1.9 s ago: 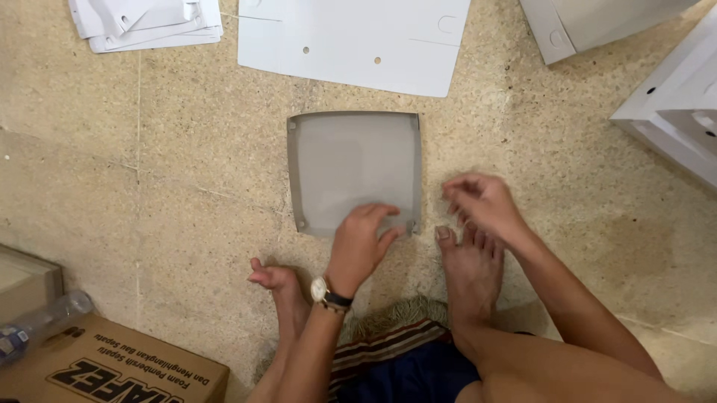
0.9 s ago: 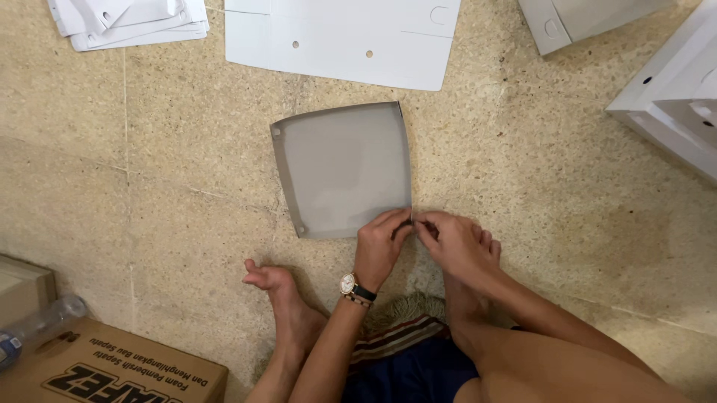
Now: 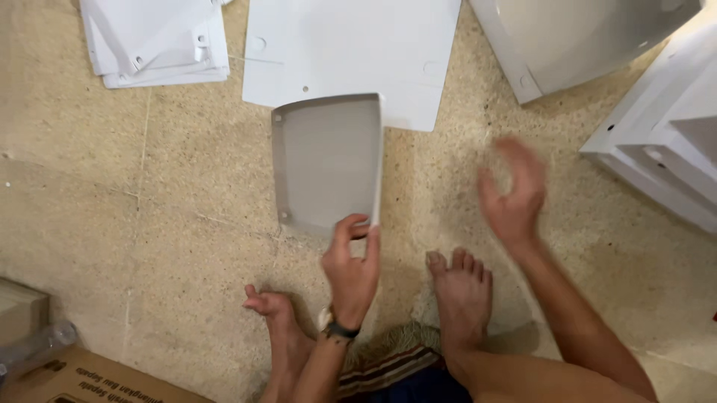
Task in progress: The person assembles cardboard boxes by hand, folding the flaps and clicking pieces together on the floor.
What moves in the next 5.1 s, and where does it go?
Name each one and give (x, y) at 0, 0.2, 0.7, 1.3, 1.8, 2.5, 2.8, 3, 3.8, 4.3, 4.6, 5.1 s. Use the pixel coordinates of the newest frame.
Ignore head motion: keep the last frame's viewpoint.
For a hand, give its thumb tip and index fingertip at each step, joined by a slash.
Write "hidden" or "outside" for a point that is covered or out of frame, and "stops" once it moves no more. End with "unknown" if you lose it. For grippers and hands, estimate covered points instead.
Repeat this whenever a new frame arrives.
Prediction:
white cardboard lid with grey inside: (328, 168) (313, 136) (397, 93) (387, 125) (370, 122) (358, 127) (359, 123) (359, 123) (364, 112) (367, 112) (365, 118) (371, 116)
white cardboard box base: (577, 34) outside (336, 127) (344, 40) stops
left hand: (374, 227)/(366, 216) (303, 248)/(276, 252) (347, 227)/(330, 211) (411, 212)/(412, 208) (382, 216)/(366, 201) (340, 209)/(328, 200) (336, 204)/(325, 194) (336, 204)/(326, 190) (341, 194)/(324, 180) (332, 183)/(322, 166) (327, 187)/(311, 167) (297, 96)/(270, 81)
right hand: (483, 167)/(493, 144) (503, 97)/(514, 76) (448, 184)/(444, 183) (483, 90)/(494, 65) (470, 96)/(484, 75) (448, 139)/(471, 128) (449, 138)/(468, 132) (453, 139)/(466, 136) (444, 131)/(456, 132) (417, 98)/(436, 68) (427, 124)/(444, 98) (416, 44)/(418, 33)

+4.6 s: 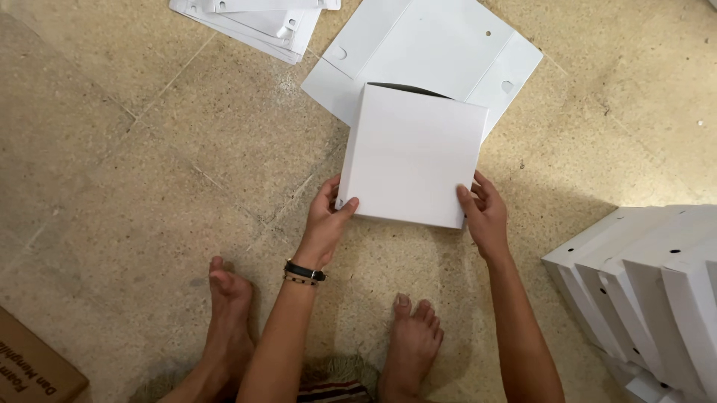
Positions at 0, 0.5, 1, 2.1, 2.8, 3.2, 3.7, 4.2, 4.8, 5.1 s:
white cardboard lid with grey inside: (414, 157) (416, 158) (416, 171) (408, 172) (413, 177) (415, 182) (445, 213) (513, 323) outside outside
white cardboard box base: (408, 88) (408, 88) (399, 103) hidden hidden hidden hidden (554, 227) outside outside
left hand: (358, 197)/(347, 174) (376, 111)/(351, 88) (388, 142)/(370, 96) (385, 114)/(372, 102) (422, 127)/(406, 111) (411, 112)/(375, 81) (435, 152)/(412, 141) (401, 157)/(441, 183) (370, 201)/(368, 197) (370, 203)/(368, 199)
right hand: (461, 185)/(475, 173) (478, 123)/(478, 116) (476, 139)/(490, 132) (469, 138)/(480, 136) (456, 131)/(463, 131) (467, 136)/(485, 132) (490, 247)/(498, 225) outside (422, 313)/(426, 311) (425, 317)/(418, 319)

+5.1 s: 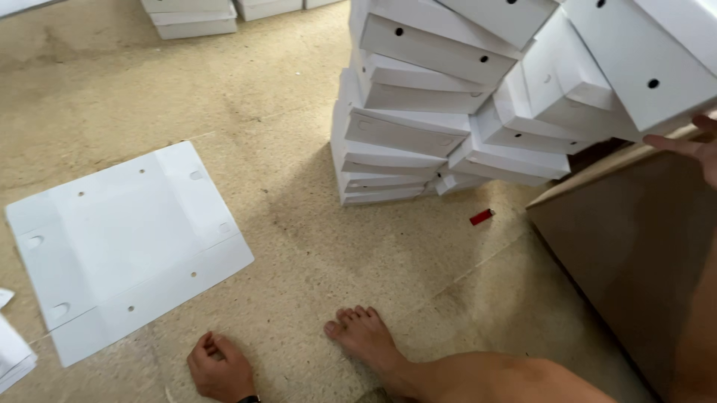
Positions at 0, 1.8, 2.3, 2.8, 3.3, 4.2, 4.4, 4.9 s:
white cardboard lid with grey inside: (686, 28) outside outside hidden hidden hidden hidden hidden
white cardboard box base: (633, 65) (627, 19) (621, 27) hidden hidden hidden hidden hidden
large flat white box blank with holes: (129, 244) (129, 244) (129, 244) (129, 244) (129, 244) (134, 229) (150, 219) (199, 206)
left hand: (213, 336)/(210, 335) (692, 69)/(679, 79) (692, 73)/(675, 82) (456, 204)/(452, 191) (95, 345)/(19, 382) (106, 341)/(39, 361) (110, 343)/(55, 355) (93, 356)/(57, 362)

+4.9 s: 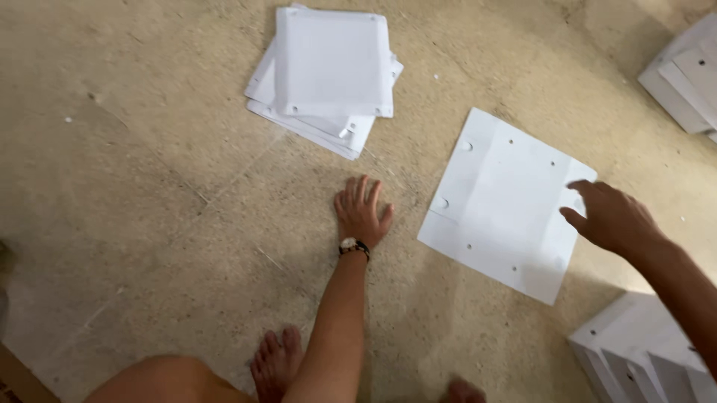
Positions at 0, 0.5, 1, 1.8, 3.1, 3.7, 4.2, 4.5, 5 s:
white cardboard lid with grey inside: (334, 63) (333, 59) (334, 59) (497, 191) (451, 282) (461, 276) (462, 268) (457, 266) (449, 263)
left hand: (391, 205)/(378, 183) (389, 198)/(377, 174) (391, 196)/(379, 172) (380, 199)/(372, 187) (399, 285)/(386, 275) (420, 329)/(420, 324) (437, 324)/(434, 317) (440, 324)/(439, 318) (444, 329)/(443, 323)
right hand: (559, 211)/(569, 188) (381, 130)/(364, 93) (372, 114)/(359, 93) (589, 175)/(587, 165) (424, 336)/(419, 336) (429, 326)/(428, 328) (434, 325)/(439, 315) (442, 326)/(449, 314) (441, 319)/(449, 312)

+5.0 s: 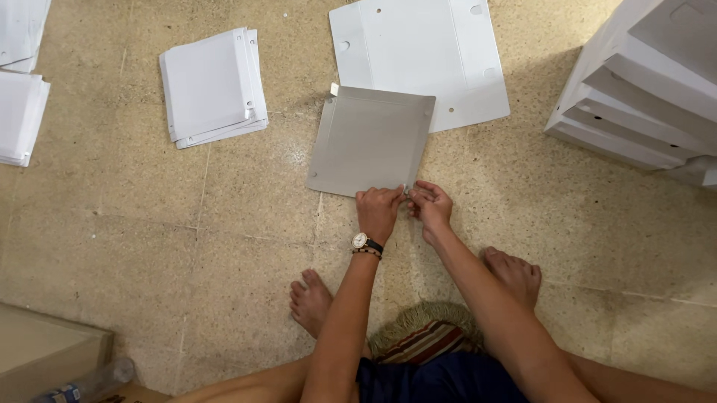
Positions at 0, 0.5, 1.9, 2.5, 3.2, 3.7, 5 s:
white cardboard lid with grey inside: (371, 142) (365, 151) (371, 171) (356, 191) (347, 199) (346, 198) (341, 187)
left hand: (406, 196)/(404, 192) (406, 198)/(405, 190) (375, 237)/(379, 232) (434, 160)/(409, 183) (408, 178)/(404, 176) (403, 182)/(405, 176) (403, 192)/(402, 176)
right hand: (410, 193)/(418, 183) (411, 191)/(421, 186) (425, 177)/(432, 175) (417, 186)/(421, 183) (412, 188)/(415, 185) (408, 181)/(409, 180) (407, 181)/(398, 178)

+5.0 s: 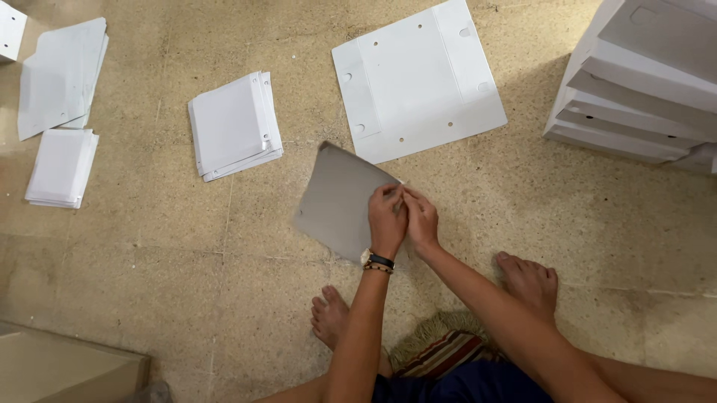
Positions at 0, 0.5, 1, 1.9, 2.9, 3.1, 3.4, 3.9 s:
white cardboard lid with grey inside: (347, 201) (383, 186) (363, 196) (345, 201) (340, 197) (339, 193) (338, 186) (341, 179)
left hand: (406, 203)/(404, 187) (379, 246)/(388, 249) (419, 221)/(400, 208) (400, 214)/(394, 203) (394, 210)/(388, 199) (391, 208)/(387, 196) (388, 206)/(384, 192) (388, 204)/(383, 191)
right hand: (407, 192)/(400, 190) (434, 183)/(442, 178) (419, 197)/(424, 196) (405, 206)/(403, 207) (400, 202)/(399, 200) (398, 199)/(398, 198) (394, 197)/(395, 196) (393, 194)/(396, 193)

